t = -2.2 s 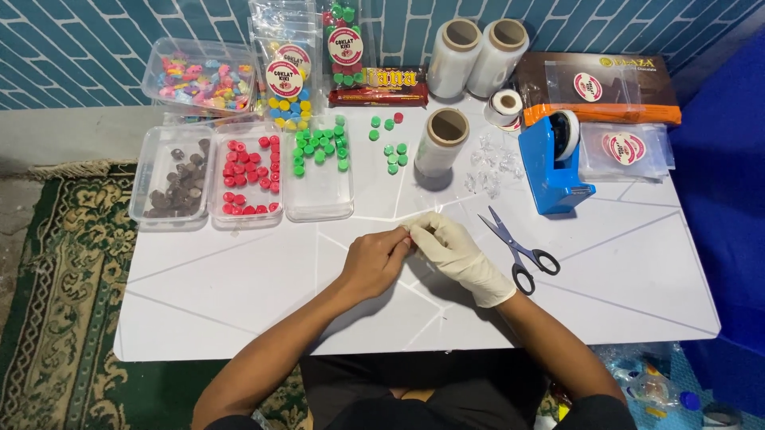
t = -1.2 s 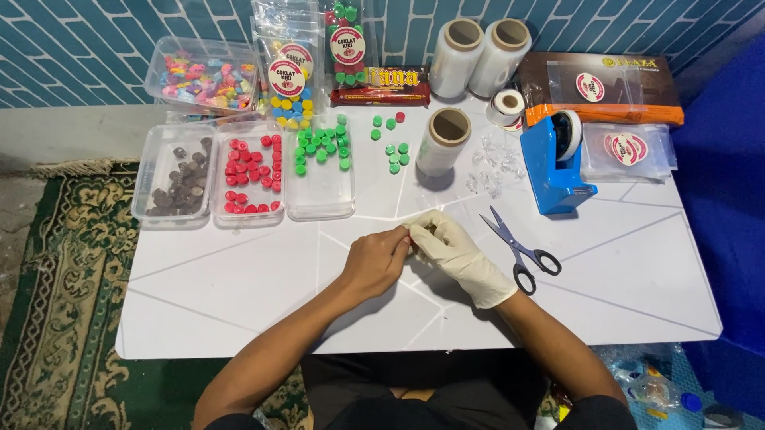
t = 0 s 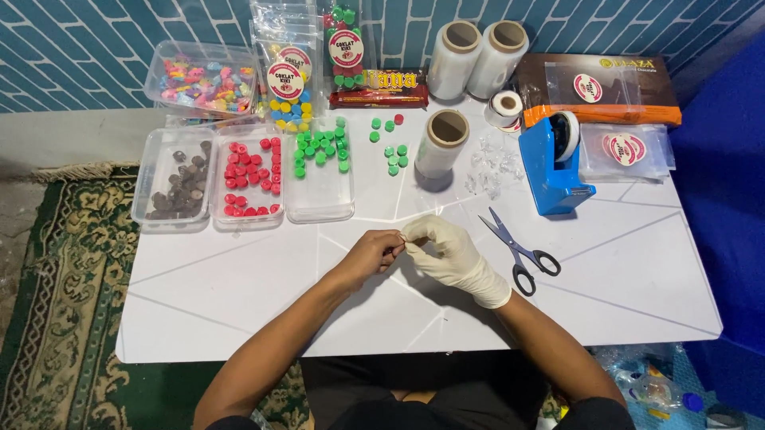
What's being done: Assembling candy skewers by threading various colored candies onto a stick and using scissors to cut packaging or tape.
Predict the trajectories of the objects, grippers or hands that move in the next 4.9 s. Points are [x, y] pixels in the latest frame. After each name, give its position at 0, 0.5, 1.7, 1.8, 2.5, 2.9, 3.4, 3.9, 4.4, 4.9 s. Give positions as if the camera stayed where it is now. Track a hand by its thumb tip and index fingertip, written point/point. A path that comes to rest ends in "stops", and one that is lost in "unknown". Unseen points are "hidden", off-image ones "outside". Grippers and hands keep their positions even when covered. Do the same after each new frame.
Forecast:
red round candy: hidden hidden [407, 233] [407, 234] [406, 237] [405, 237] [404, 236] [405, 236] [398, 231] [391, 225]
left hand: [400, 241]/[396, 253] [402, 241]/[403, 259] [398, 237]/[400, 253] [401, 239]/[401, 254] [400, 239]/[400, 253] [402, 238]/[401, 253] [402, 238]/[401, 251] [403, 236]/[403, 250] [397, 236]/[398, 251] [389, 224]/[395, 208]
right hand: [401, 246]/[402, 237] [405, 242]/[408, 233] [406, 240]/[403, 221] [410, 235]/[405, 229] [406, 241]/[403, 217] [406, 235]/[403, 220] [404, 236]/[401, 218] [405, 235]/[405, 217] [412, 232]/[410, 220] [403, 236]/[397, 226]

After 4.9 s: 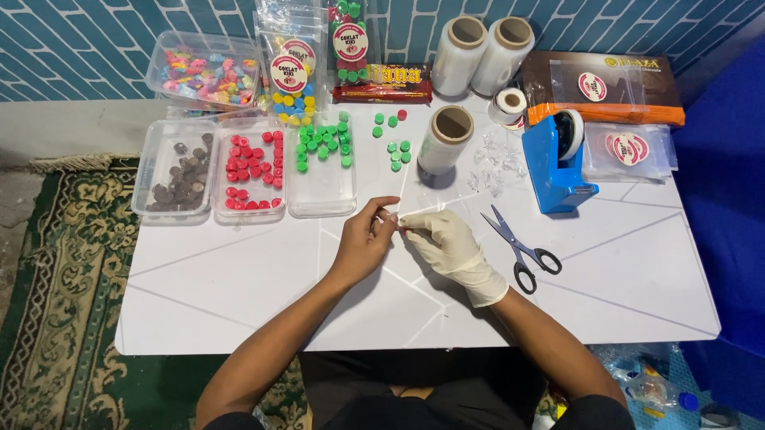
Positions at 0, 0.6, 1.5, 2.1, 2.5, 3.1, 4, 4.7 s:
red round candy: [393, 221] [405, 229] [407, 222] stops
strip of clear tape: hidden hidden hidden hidden [575, 186] [581, 201] [446, 205] [410, 212]
left hand: [391, 220]/[397, 204] [408, 229]/[406, 221] [405, 232]/[407, 224] [407, 230]/[404, 219] [407, 230]/[405, 218] [408, 232]/[406, 219] [411, 224]/[410, 211] [410, 224]/[407, 214]
right hand: [405, 232]/[399, 222] [411, 224]/[412, 214] [585, 157]/[586, 160] [577, 174]/[574, 184] [577, 169]/[580, 180] [578, 202]/[574, 205] [470, 210]/[461, 209] [419, 205]/[412, 207]

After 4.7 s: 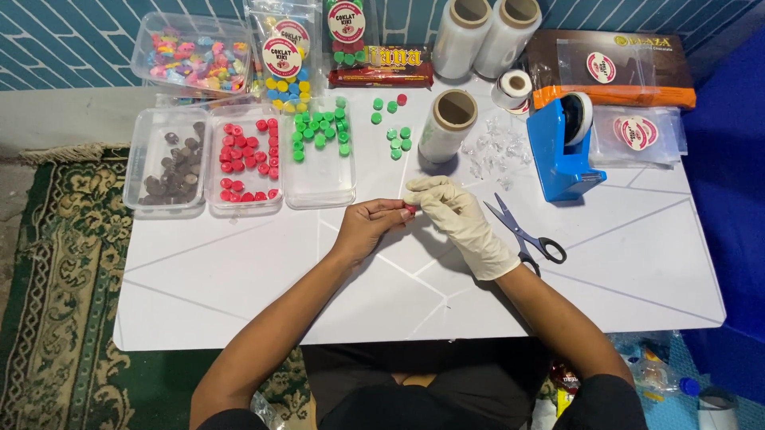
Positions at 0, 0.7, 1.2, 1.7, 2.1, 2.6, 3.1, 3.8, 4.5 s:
red round candy: [410, 210] [412, 210] [413, 210] [410, 209] [410, 208] [403, 205] [396, 193] [407, 205] [417, 215]
left hand: [411, 213]/[407, 203] [410, 214]/[408, 203] [412, 213]/[409, 203] [413, 218]/[409, 203] [413, 214]/[407, 200] [409, 209]/[404, 193] [390, 196]/[399, 187] [409, 212]/[409, 198] [415, 219]/[417, 205]
right hand: [420, 195]/[413, 197] [421, 197]/[415, 198] [420, 195]/[415, 195] [414, 205]/[413, 196] [416, 199]/[412, 195] [429, 188]/[423, 182] stops

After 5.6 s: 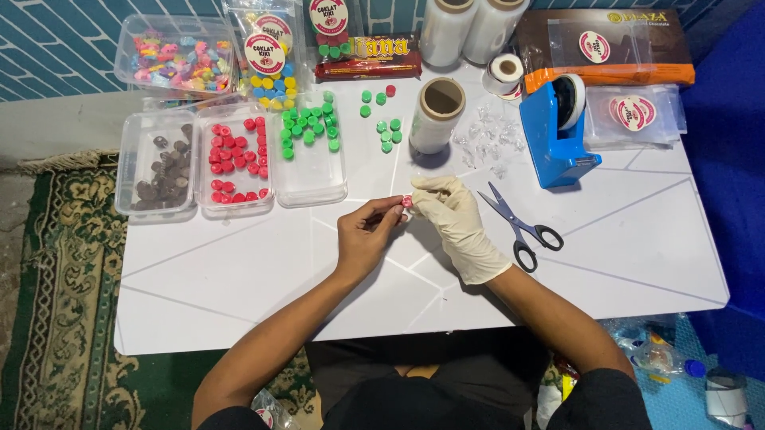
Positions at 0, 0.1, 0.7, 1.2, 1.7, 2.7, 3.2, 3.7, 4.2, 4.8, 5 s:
right hand: [413, 198]/[419, 183] [411, 198]/[419, 183] [413, 197]/[421, 180] [405, 203]/[414, 185] [426, 185]/[426, 178] [411, 195]/[412, 185] [408, 200]/[411, 188] [414, 198]/[413, 188] [413, 206]/[412, 191] [413, 202]/[412, 185] [407, 210]/[409, 185]

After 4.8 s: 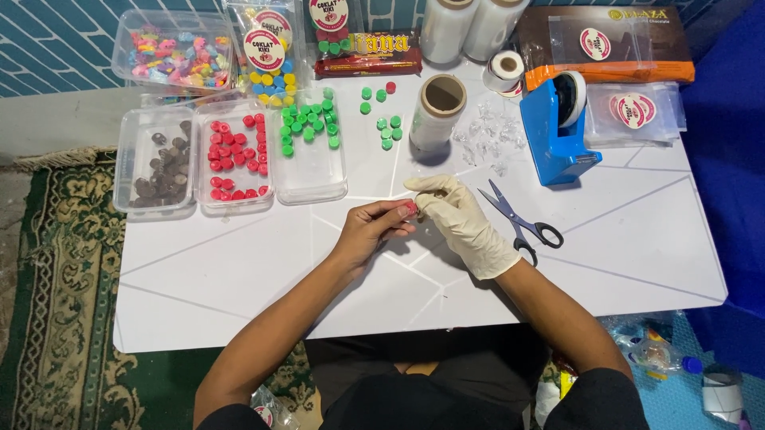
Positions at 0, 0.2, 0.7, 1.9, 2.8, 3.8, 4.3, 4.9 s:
red round candy: [411, 208] [407, 206] [391, 191] [389, 150] stops
left hand: [407, 209]/[410, 200] [406, 210]/[409, 202] [390, 199]/[392, 193] [402, 221]/[384, 194] [403, 223]/[385, 196] [416, 217]/[399, 182] [399, 204]/[411, 199] [395, 200]/[406, 200]
right hand: [414, 198]/[413, 181] [408, 206]/[411, 181] [436, 181]/[430, 173] [441, 174]/[437, 166] [449, 170]/[457, 162] [438, 180]/[438, 183] stops

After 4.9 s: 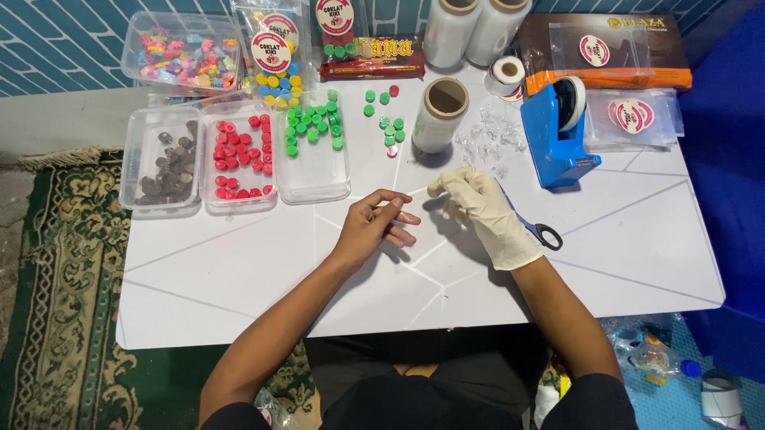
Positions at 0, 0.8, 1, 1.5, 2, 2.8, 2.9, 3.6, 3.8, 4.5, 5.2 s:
left hand: [399, 200]/[409, 201] [393, 195]/[402, 195] [392, 194]/[402, 195] [395, 198]/[404, 201] [396, 198]/[403, 203] [397, 196]/[399, 202] [390, 195]/[392, 197] [397, 194]/[397, 181] [396, 194]/[395, 184] [362, 300]/[346, 286] [396, 338]/[370, 285]
right hand: [442, 180]/[437, 185] [424, 189]/[412, 195] [422, 187]/[411, 195] [427, 187]/[412, 191] [419, 195]/[402, 199] [426, 187]/[411, 191] [428, 183]/[412, 186] [442, 170]/[426, 176] [442, 171]/[426, 176] [439, 173]/[422, 179] [432, 175]/[415, 181]

